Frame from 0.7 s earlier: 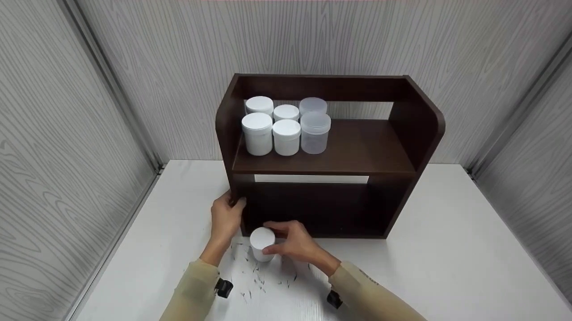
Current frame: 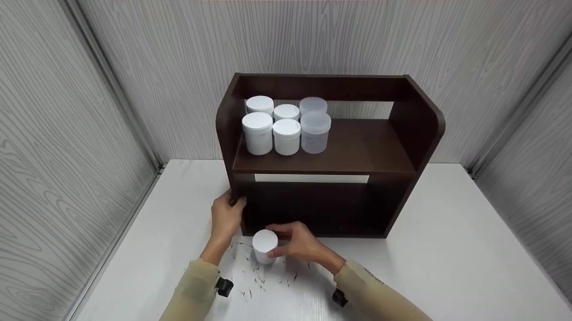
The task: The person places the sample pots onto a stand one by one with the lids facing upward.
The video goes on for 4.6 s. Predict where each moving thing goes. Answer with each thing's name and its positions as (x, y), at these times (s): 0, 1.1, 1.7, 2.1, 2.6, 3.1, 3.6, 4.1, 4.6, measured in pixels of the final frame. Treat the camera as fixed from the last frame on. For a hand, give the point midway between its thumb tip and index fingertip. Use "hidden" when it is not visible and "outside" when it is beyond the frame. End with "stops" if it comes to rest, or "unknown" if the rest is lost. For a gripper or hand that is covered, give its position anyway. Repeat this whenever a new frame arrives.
white lidded sample pot: (265, 247) (269, 251) (269, 251) (268, 252) (269, 252) (277, 250) (288, 250) (299, 248) (311, 246)
right hand: (263, 237) (267, 241) (266, 241) (265, 242) (266, 242) (274, 240) (286, 239) (296, 237) (308, 235)

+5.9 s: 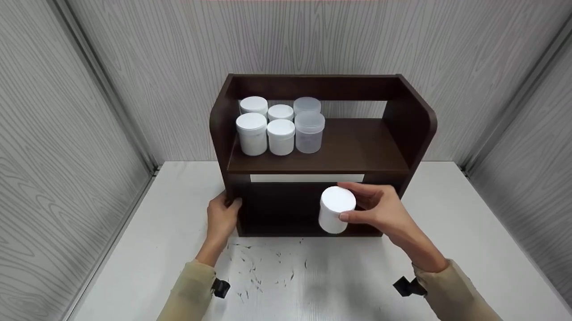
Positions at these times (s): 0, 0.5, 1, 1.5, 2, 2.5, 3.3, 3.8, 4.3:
white lidded sample pot: (336, 210) (345, 181) (348, 150) (351, 128) (343, 122) (337, 123) stops
right hand: (335, 197) (344, 167) (348, 135) (348, 111) (340, 105) (336, 106) (333, 105) (333, 105) (347, 105)

